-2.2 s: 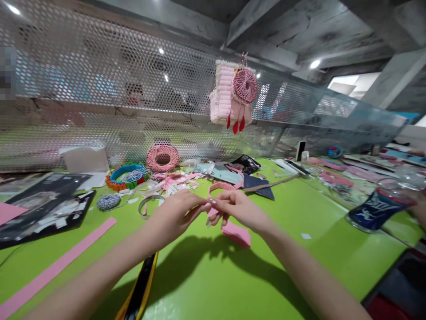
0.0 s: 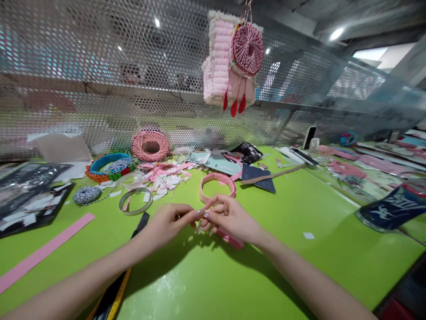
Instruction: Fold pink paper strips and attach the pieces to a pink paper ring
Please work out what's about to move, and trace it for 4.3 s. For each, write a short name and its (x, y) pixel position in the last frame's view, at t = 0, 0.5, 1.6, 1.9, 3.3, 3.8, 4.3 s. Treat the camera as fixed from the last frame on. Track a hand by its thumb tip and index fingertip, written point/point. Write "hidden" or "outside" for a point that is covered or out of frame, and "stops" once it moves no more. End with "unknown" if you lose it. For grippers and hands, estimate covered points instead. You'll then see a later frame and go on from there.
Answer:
left hand: (201, 211)/(195, 228) (200, 213)/(195, 225) (201, 222)/(191, 225) (200, 219)/(201, 205) (198, 217)/(200, 207) (197, 216)/(201, 206) (196, 214)/(199, 201)
right hand: (198, 213)/(204, 211) (199, 212)/(204, 208) (194, 220)/(194, 220) (195, 217)/(196, 222) (193, 216)/(195, 221) (194, 212)/(191, 218) (236, 209)/(227, 196)

